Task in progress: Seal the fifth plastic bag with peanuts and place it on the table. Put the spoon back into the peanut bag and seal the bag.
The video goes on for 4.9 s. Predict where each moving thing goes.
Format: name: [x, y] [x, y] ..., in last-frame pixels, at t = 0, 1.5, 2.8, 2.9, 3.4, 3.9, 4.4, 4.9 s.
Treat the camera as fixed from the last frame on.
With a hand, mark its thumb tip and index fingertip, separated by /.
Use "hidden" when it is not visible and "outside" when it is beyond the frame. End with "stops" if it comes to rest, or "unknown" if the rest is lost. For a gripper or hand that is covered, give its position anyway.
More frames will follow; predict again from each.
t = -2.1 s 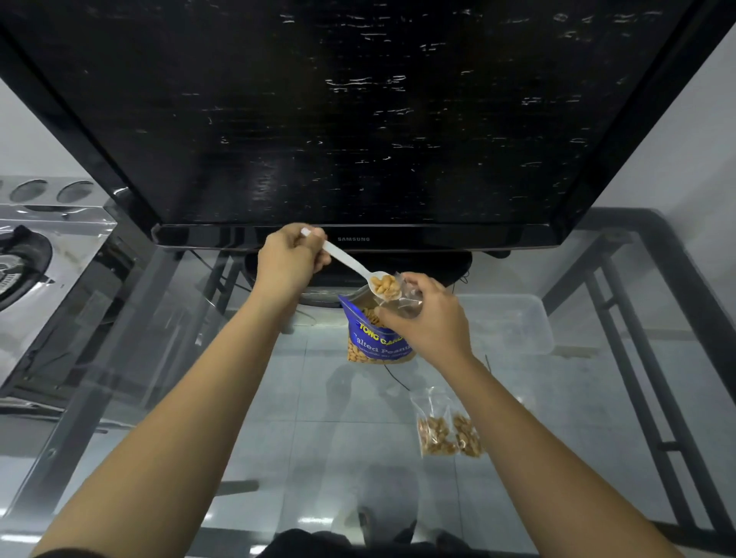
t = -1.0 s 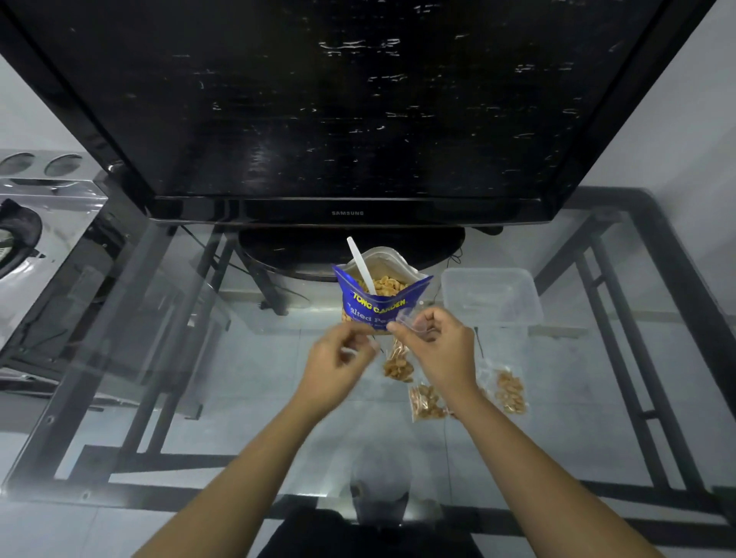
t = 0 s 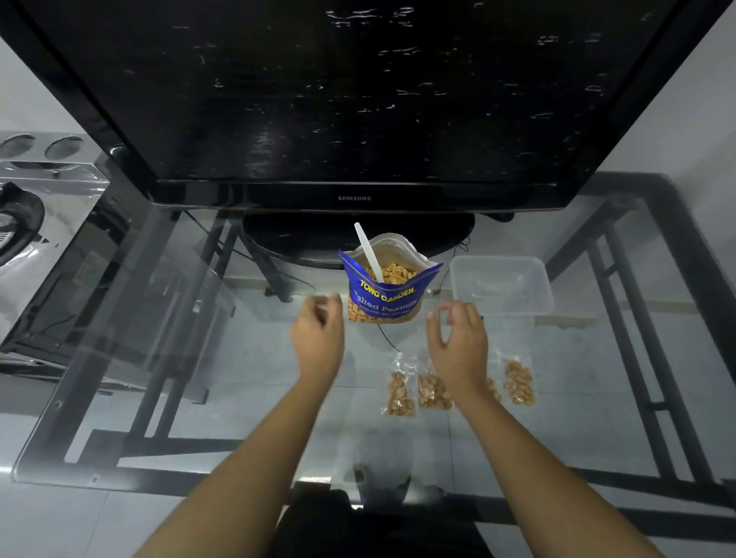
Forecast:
white plastic spoon: [370, 254] [314, 320] hidden hidden [313, 323] stops
blue Tong Garden peanut pouch: [388, 285] [386, 286] [392, 302] [392, 302] [381, 298] [380, 294] [375, 294] [373, 294]
left hand: [334, 292]/[334, 307] [316, 340]/[303, 333] [428, 273]/[422, 268] [421, 276]/[417, 265] [379, 272]/[373, 255] [335, 269]/[336, 259] stops
right hand: [430, 310]/[437, 306] [428, 273]/[428, 254] [432, 278]/[431, 282] [431, 277]/[430, 280] [418, 273]/[422, 273] [421, 270]/[424, 268] [395, 276]/[396, 254] [362, 271]/[367, 258]

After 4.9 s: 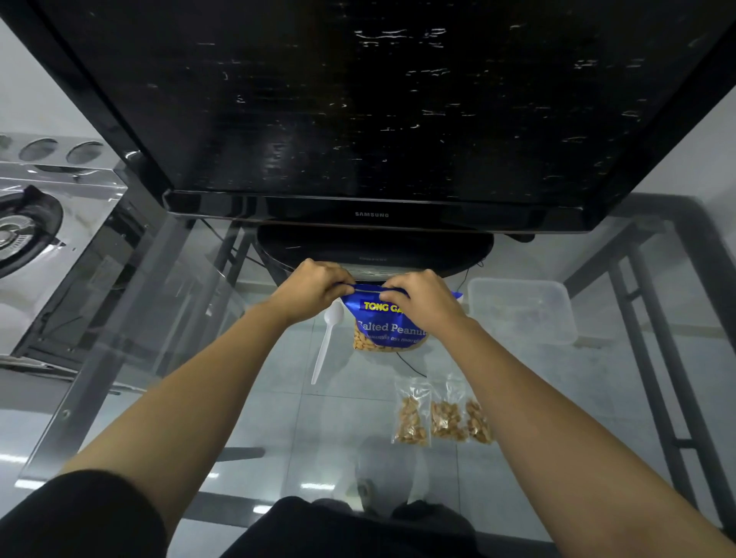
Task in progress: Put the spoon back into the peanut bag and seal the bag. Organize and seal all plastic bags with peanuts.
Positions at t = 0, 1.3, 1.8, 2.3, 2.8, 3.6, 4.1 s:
small clear bag of peanuts: [412, 414] [412, 414] [412, 414] [412, 413] [411, 404] [411, 397] [389, 415]
left hand: [351, 290]/[352, 278] [351, 286]/[350, 276] [354, 286]/[348, 260] [407, 389]/[403, 365] [406, 380]/[406, 373] [391, 373]/[383, 378] [387, 402]/[379, 393]
right hand: [378, 294]/[384, 279] [432, 294]/[440, 285] [442, 304]/[441, 278] [421, 387]/[423, 367] [420, 381]/[417, 380] [415, 373]/[413, 372] [448, 384]/[461, 369]

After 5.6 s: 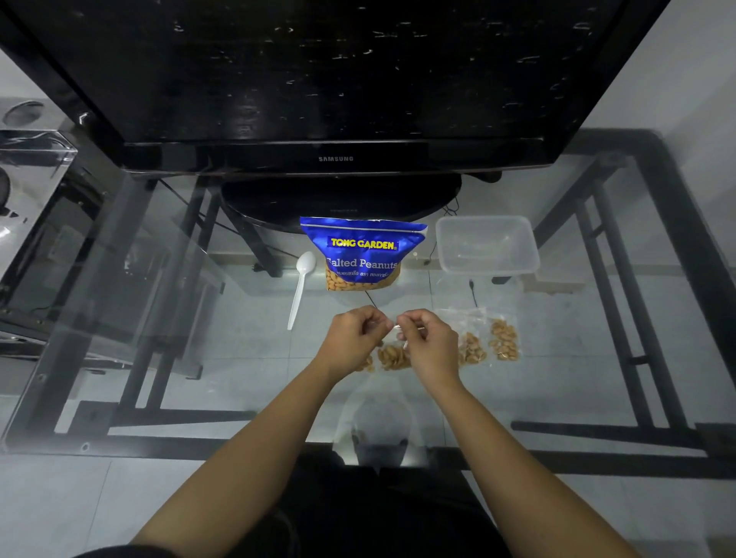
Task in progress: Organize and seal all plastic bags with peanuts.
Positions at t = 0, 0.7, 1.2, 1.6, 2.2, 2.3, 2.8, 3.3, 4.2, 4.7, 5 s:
small clear bag of peanuts: hidden hidden [443, 336] [440, 333] [410, 341] [414, 329] [411, 338] [415, 332] [395, 353] [398, 356] [399, 358]
small clear bag of peanuts: [470, 342] [470, 342] [470, 342] [470, 342] [470, 342] [470, 342] [470, 342] [468, 340] [466, 338] [418, 340] [420, 345]
left hand: [388, 322]/[385, 327] [378, 322]/[375, 325] [382, 345]/[373, 335] [385, 332]/[377, 321] [401, 317]/[404, 311] [402, 315]/[400, 306] [396, 318]/[392, 319] [396, 345]/[395, 336] [392, 341]/[379, 335] [407, 317]/[411, 312] [415, 319]/[416, 310]
right hand: [401, 317]/[398, 320] [402, 314]/[399, 317] [446, 317]/[456, 305] [435, 324]/[440, 307] [424, 309]/[420, 307] [421, 311]/[417, 309] [413, 311]/[409, 310] [427, 301]/[421, 302] [469, 332]/[467, 321] [429, 315]/[440, 305] [435, 315]/[431, 313]

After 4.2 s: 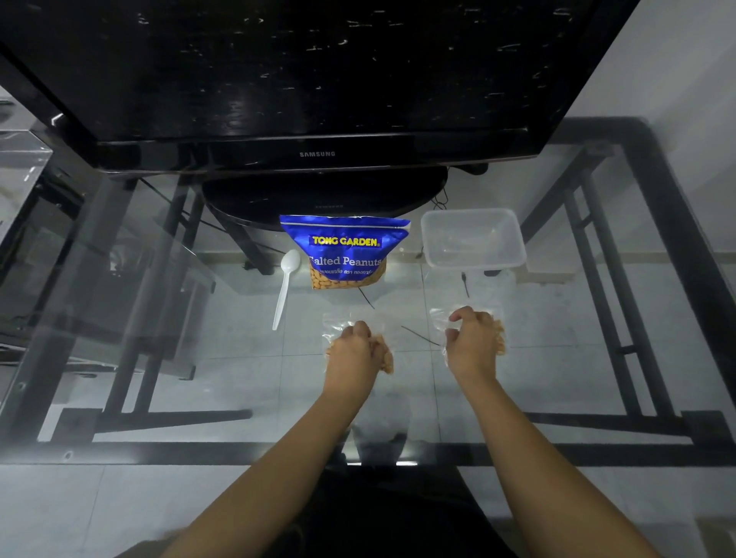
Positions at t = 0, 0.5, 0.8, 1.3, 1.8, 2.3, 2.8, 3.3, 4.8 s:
small clear bag of peanuts: [452, 334] [401, 338] [403, 343] [423, 337] [441, 318] [402, 351] [401, 359] stops
small clear bag of peanuts: [498, 335] [498, 335] [498, 335] [498, 335] [493, 329] [488, 325] [445, 338] [443, 310] [438, 350]
left hand: [378, 339]/[365, 333] [391, 314]/[396, 309] [399, 316]/[401, 307] [398, 314]/[392, 319] [427, 320]/[419, 304] [405, 337]/[392, 318] [432, 305]/[428, 298] [439, 287]/[437, 279] [426, 361]/[414, 341]
right hand: [455, 328]/[454, 316] [413, 312]/[424, 301] [419, 312]/[415, 310] [437, 304]/[434, 307] [459, 289]/[453, 291] [487, 330]/[496, 313] [440, 337]/[449, 318] [456, 292]/[449, 290] [444, 333]/[444, 322]

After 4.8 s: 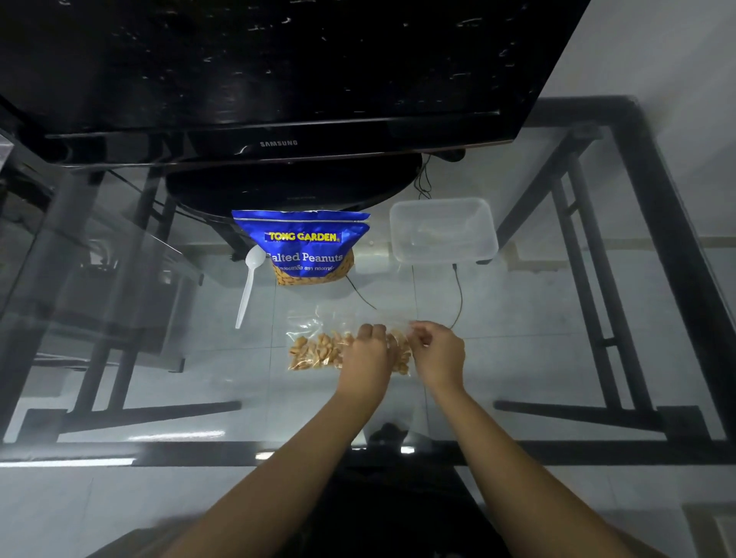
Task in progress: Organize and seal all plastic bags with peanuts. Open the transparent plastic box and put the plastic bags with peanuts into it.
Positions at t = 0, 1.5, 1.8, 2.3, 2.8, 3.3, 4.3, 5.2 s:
small clear bag of peanuts: [346, 343] [346, 343] [346, 343] [346, 343] [346, 343] [396, 349] [423, 265] [413, 266]
small clear bag of peanuts: [376, 354] [376, 354] [376, 354] [376, 354] [376, 354] [409, 351] [443, 267] [436, 268]
small clear bag of peanuts: [400, 349] [407, 348] [407, 348] [407, 348] [407, 348] [430, 351] [469, 260] [449, 253]
clear plastic box: [443, 234] [449, 268] [432, 261] stops
clear plastic box lid: [444, 229] [462, 258] [531, 242] [520, 279] stops
left hand: [391, 359]/[380, 339] [400, 270]/[390, 252] [406, 266]/[390, 244] [378, 273]/[376, 259] [351, 345]/[350, 328] [396, 368]/[393, 342] [434, 258]/[431, 253] [402, 256]/[390, 244]
right hand: [411, 330]/[412, 318] [507, 280]/[526, 261] [558, 283]/[592, 249] [537, 304]/[571, 291] [416, 353]/[409, 327] [422, 367]/[423, 334] [449, 263]/[477, 239] [442, 258]/[453, 252]

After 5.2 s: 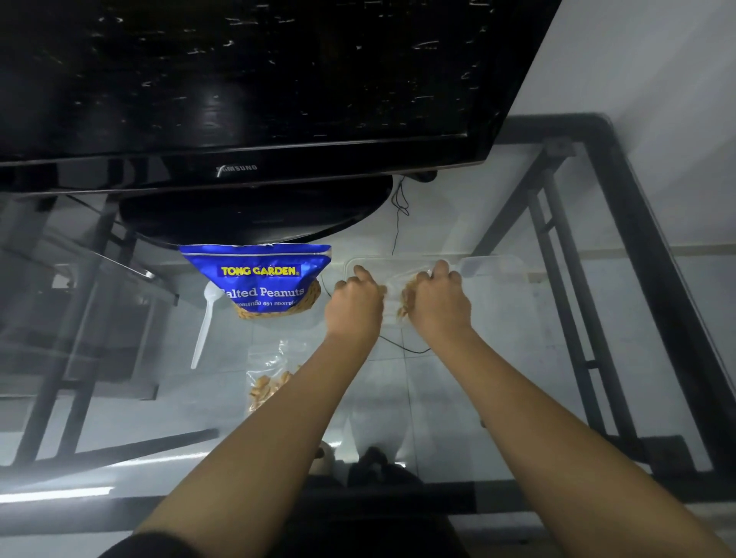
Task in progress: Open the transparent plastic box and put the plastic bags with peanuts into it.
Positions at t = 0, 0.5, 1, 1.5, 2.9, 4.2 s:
small clear bag of peanuts: [262, 384] [260, 392] [301, 394] [427, 379] hidden hidden
small clear bag of peanuts: [284, 374] [282, 387] [318, 389] [439, 382] hidden hidden
clear plastic box lid: [497, 301] [497, 301] [497, 301] [497, 301] [499, 294] [401, 289]
left hand: [369, 287]/[357, 273] [241, 379]/[238, 362] [299, 398]/[300, 374] [381, 375]/[381, 350] [366, 311]/[358, 287] [352, 302]/[337, 286]
right hand: [412, 287]/[424, 280] [293, 385]/[314, 368] [326, 401]/[328, 375] [423, 392]/[423, 366] [497, 327]/[538, 303] [443, 281]/[459, 264]

